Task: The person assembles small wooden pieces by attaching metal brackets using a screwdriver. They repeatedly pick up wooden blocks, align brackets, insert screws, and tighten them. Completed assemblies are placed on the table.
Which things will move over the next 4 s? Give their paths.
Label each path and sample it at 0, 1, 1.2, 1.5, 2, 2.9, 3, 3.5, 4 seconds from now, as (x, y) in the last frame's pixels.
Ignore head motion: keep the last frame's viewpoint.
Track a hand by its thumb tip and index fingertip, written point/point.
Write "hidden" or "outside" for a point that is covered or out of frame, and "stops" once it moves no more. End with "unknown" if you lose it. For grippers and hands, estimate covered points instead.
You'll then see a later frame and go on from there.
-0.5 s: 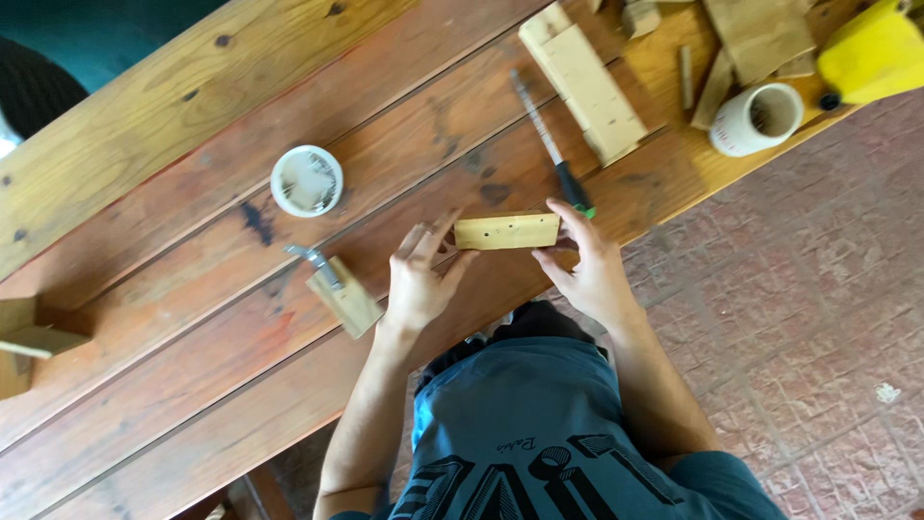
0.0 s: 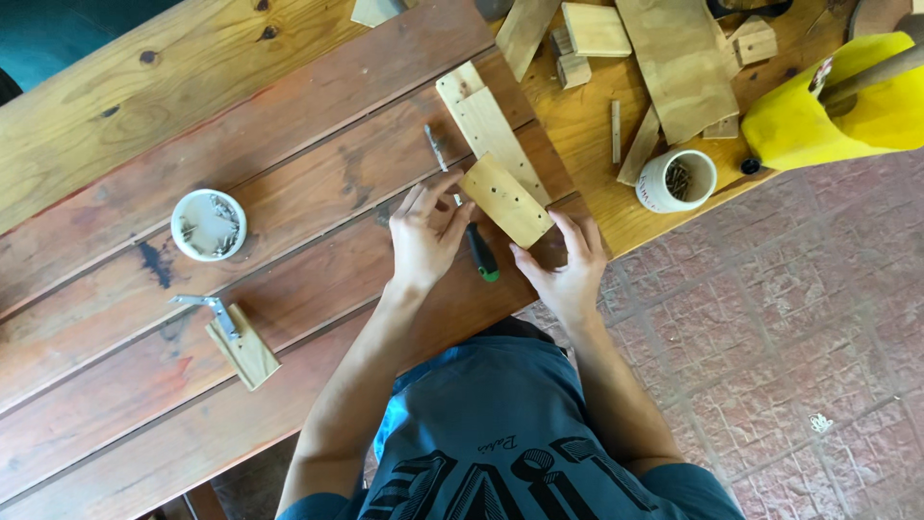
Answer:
small wooden block with drilled holes: (505, 199) (510, 178) stops
wooden block with metal bracket: (241, 344) (241, 344) (241, 344) (241, 344) (242, 351) (275, 327) (281, 321) (319, 305) (352, 284)
left hand: (467, 203)/(458, 176) (466, 186)/(463, 161) (412, 238)/(405, 220) (285, 322)/(265, 314) (199, 362)/(166, 345) (242, 332)/(226, 310) (247, 327)/(234, 310) (284, 301)/(283, 283) (322, 277)/(317, 260)
right hand: (516, 241)/(550, 208) (507, 222)/(546, 188) (481, 243)/(496, 225) (366, 288)/(363, 278) (231, 353)/(221, 337) (240, 326)/(238, 307) (245, 321)/(241, 304) (284, 302)/(279, 286) (330, 277)/(323, 258)

